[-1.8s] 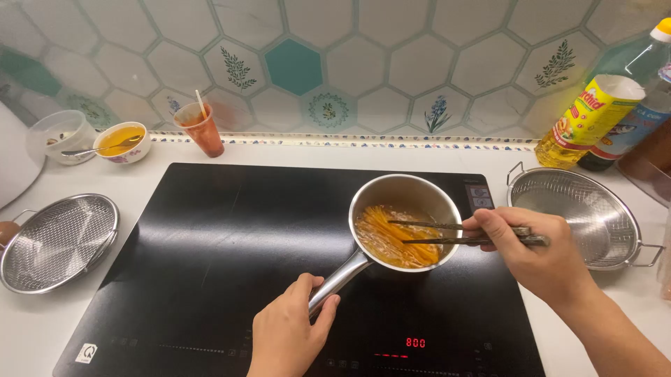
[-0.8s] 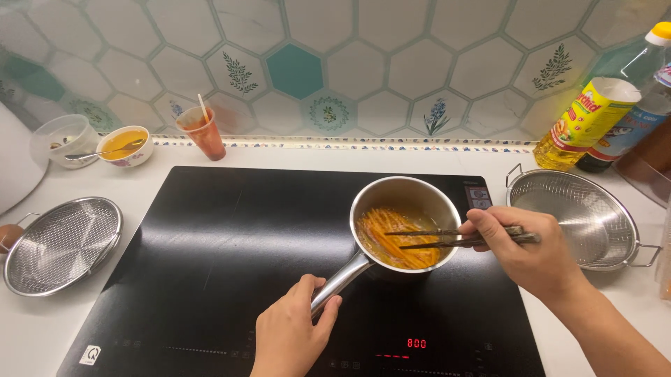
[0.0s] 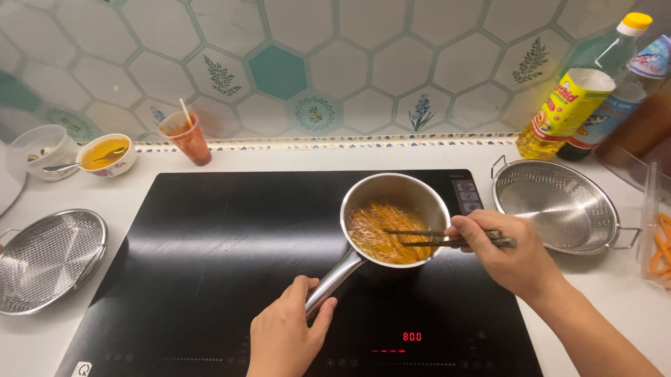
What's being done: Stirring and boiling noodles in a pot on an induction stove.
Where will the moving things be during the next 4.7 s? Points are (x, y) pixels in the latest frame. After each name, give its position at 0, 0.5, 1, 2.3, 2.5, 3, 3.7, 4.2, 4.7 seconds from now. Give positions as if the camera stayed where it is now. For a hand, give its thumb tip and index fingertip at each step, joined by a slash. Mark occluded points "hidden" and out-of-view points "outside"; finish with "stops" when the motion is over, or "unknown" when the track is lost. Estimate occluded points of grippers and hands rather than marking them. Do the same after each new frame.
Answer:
pair of dark chopsticks: (453, 239) (459, 236) (448, 232) (444, 243) (453, 240) (464, 230) (447, 243) (449, 245) (452, 240)
left hand: (330, 300)/(315, 283) (328, 294)/(310, 283) (317, 285)/(301, 277) (326, 292)/(311, 282) stops
right hand: (458, 226)/(454, 232) (468, 221)/(461, 228) (457, 214)/(449, 223) (454, 229)/(449, 238) (472, 223)/(460, 233) (479, 213)/(472, 221) (464, 229)/(454, 234) (456, 230)/(451, 234) (462, 222)/(452, 234)

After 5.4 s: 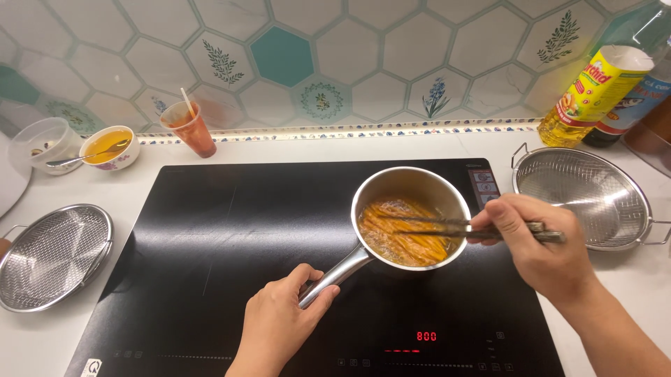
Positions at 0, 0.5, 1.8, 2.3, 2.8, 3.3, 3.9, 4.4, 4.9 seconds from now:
pair of dark chopsticks: (472, 228) (476, 224) (473, 227) (469, 239) (470, 235) (472, 234) (480, 225) (477, 230) (488, 230)
right hand: (492, 207)/(479, 221) (487, 207)/(482, 214) (495, 209)/(482, 219) (479, 221)/(473, 233) (483, 219)/(477, 228) (476, 217)/(475, 229) (491, 207)/(485, 219) (492, 212)/(484, 226) (509, 205)/(499, 226)

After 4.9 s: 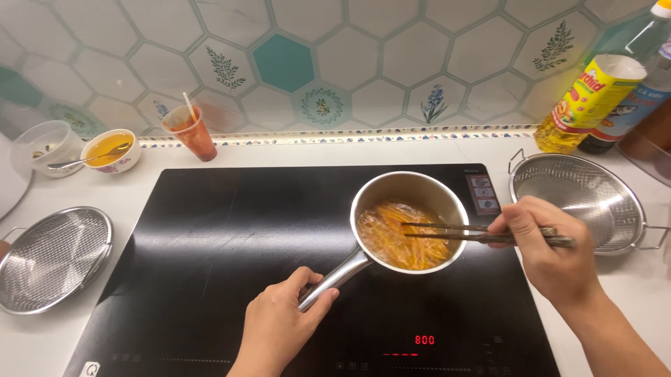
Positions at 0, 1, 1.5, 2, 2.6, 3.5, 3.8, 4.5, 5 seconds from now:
pair of dark chopsticks: (488, 234) (500, 243) (491, 240) (493, 243) (494, 243) (489, 249) (490, 248) (482, 243) (488, 242)
right hand: (508, 209)/(498, 230) (524, 219)/(509, 231) (522, 233)/(500, 232) (515, 234)/(499, 238) (514, 235)/(499, 238) (504, 235)/(492, 241) (510, 234)/(497, 241) (498, 236)/(489, 239) (504, 235)/(495, 238)

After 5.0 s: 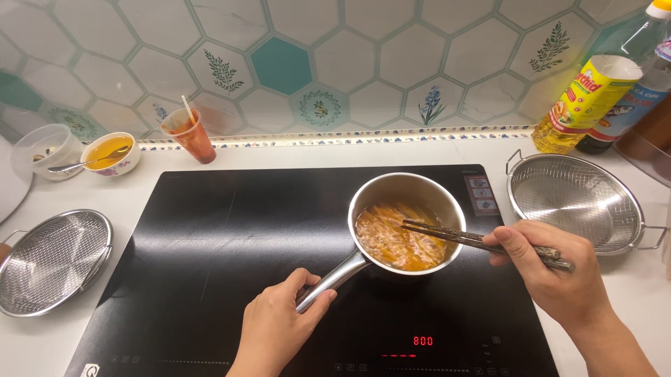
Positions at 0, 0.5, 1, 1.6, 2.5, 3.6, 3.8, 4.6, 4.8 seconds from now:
pair of dark chopsticks: (485, 242) (488, 241) (483, 248) (487, 243) (477, 242) (468, 250) (467, 252) (478, 240) (465, 252)
right hand: (501, 235)/(492, 238) (503, 233)/(494, 236) (496, 236)/(487, 243) (497, 232)/(489, 237) (488, 237)/(478, 240) (477, 247)/(468, 244) (484, 246)/(472, 246) (485, 236)/(479, 234) (469, 244)/(465, 246)

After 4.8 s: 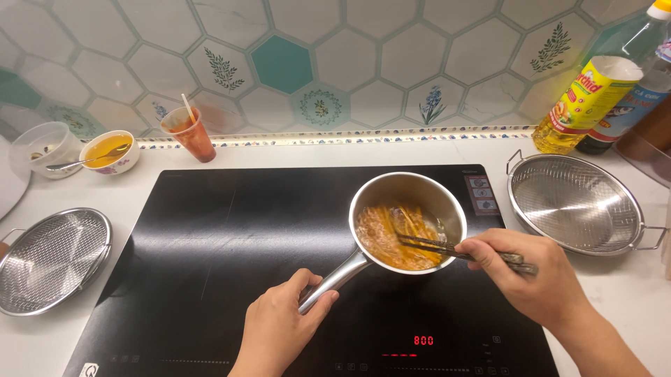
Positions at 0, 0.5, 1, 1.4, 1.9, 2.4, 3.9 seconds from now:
pair of dark chopsticks: (465, 252) (467, 248) (472, 248) (468, 240) (466, 244) (468, 246) (468, 239)
right hand: (470, 245)/(466, 247) (480, 242)/(470, 242) (486, 235)/(475, 239) (481, 228)/(469, 234) (480, 232)/(467, 234) (482, 230)/(468, 236) (475, 230)/(471, 229)

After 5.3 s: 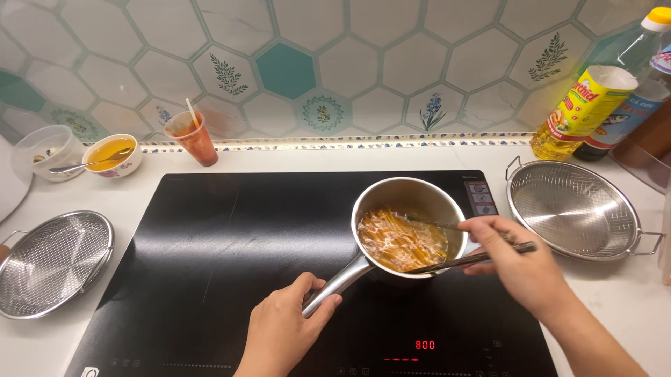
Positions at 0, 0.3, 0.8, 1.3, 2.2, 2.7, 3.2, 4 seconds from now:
pair of dark chopsticks: (470, 248) (451, 266) (473, 235) (494, 230) (474, 238) (475, 249) (476, 236) (471, 244)
bunch of orange noodle-like strips: (402, 240) (395, 242) (387, 250) (399, 240) (408, 235) (403, 239) (405, 235) (414, 234)
right hand: (480, 226)/(461, 230) (446, 257)/(455, 262) (532, 185)/(496, 224) (555, 193)/(517, 226) (495, 227)/(490, 230) (483, 237)/(478, 242) (490, 226)/(485, 231) (480, 234)/(477, 238)

